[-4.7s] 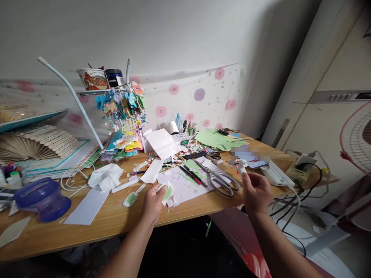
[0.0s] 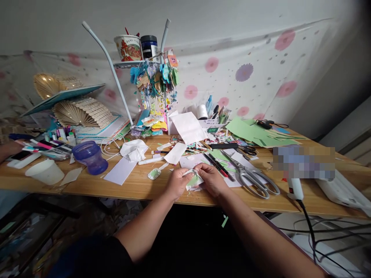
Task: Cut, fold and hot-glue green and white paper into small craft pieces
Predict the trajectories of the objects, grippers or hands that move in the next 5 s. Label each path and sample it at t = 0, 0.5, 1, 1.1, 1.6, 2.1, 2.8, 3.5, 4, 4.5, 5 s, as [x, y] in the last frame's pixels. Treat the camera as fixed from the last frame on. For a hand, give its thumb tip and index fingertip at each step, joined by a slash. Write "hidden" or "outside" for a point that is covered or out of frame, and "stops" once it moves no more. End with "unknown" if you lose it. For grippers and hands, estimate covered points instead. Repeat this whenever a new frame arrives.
left hand: [196, 173]/[195, 176] [195, 173]/[195, 177] [195, 173]/[194, 178] [195, 173]/[193, 179] [195, 175]/[194, 179] [194, 173]/[194, 175] [191, 169]/[192, 172] stops

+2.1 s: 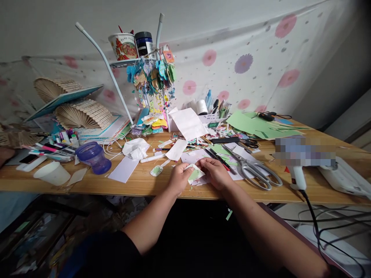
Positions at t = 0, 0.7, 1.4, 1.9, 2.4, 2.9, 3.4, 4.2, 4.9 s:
right hand: [200, 161]/[199, 166] [198, 166]/[198, 167] [193, 167]/[198, 170] [193, 167]/[197, 171] [195, 164]/[198, 169] [191, 165]/[197, 169] [194, 165]/[196, 169] [197, 162]/[200, 166] [195, 165]/[197, 169]

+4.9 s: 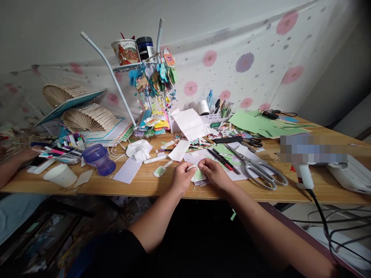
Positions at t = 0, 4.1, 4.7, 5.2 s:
white hot glue gun: [304, 173] hidden hidden [295, 171]
small green and white folded paper piece: [197, 173] [192, 167] [194, 168] [190, 168]
left hand: [197, 168]/[194, 171] [191, 164]/[193, 166] [194, 164]/[195, 161] [191, 163]/[192, 162]

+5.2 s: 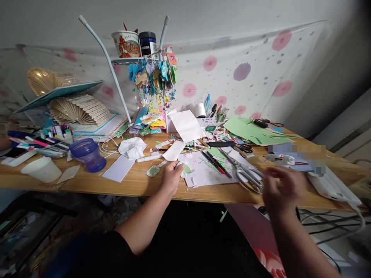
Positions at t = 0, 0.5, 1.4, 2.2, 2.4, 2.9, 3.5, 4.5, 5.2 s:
left hand: [186, 164]/[186, 164] [184, 165]/[185, 164] [185, 167]/[185, 169] [182, 164]/[182, 166] [182, 165]/[182, 167] [185, 166]/[185, 168] [186, 167]/[185, 169] [188, 170]/[187, 171] [189, 169]/[189, 171]
right hand: [265, 172]/[264, 169] [188, 173]/[189, 175] [183, 174]/[192, 175] [183, 172]/[187, 176] [188, 168]/[188, 173] [185, 170]/[188, 173] [188, 169]/[188, 172] [187, 172]/[190, 174] [188, 169]/[190, 170]

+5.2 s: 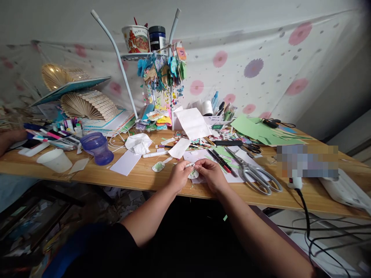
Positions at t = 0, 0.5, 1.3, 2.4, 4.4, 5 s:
white hot glue gun: [295, 178] [295, 178] [295, 178] [295, 178] [321, 167] [256, 187]
small green and white folded paper piece: [193, 171] [192, 170] [194, 165] [196, 163] [200, 164] [196, 167]
left hand: [195, 166]/[195, 168] [193, 163]/[192, 171] [201, 170]/[199, 167] [197, 167]/[196, 169] [203, 168]/[200, 172] [196, 170]/[197, 170]
right hand: [194, 165]/[195, 167] [193, 167]/[194, 171] [198, 162]/[200, 167] [202, 159]/[203, 165] [285, 173]/[277, 174] [237, 198]/[232, 192]

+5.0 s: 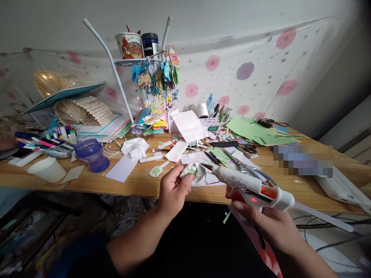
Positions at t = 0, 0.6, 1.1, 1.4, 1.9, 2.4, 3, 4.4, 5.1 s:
white hot glue gun: [252, 189] [255, 194] [250, 195] [243, 195] [242, 195] [242, 193] [240, 193] [234, 199] [241, 195]
left hand: [193, 174]/[193, 174] [193, 179]/[195, 174] [191, 180]/[195, 175] [191, 177]/[194, 177] [190, 176]/[193, 176] [191, 177]/[195, 176] [191, 177]/[194, 176] [190, 171]/[192, 172] [189, 172]/[185, 180]
right hand: [234, 202]/[229, 195] [235, 209]/[229, 198] [232, 206]/[226, 197] [230, 210]/[226, 198] [230, 209]/[226, 195] [228, 204]/[227, 203] [228, 204]/[223, 198] [223, 208]/[230, 214] [228, 206]/[224, 200]

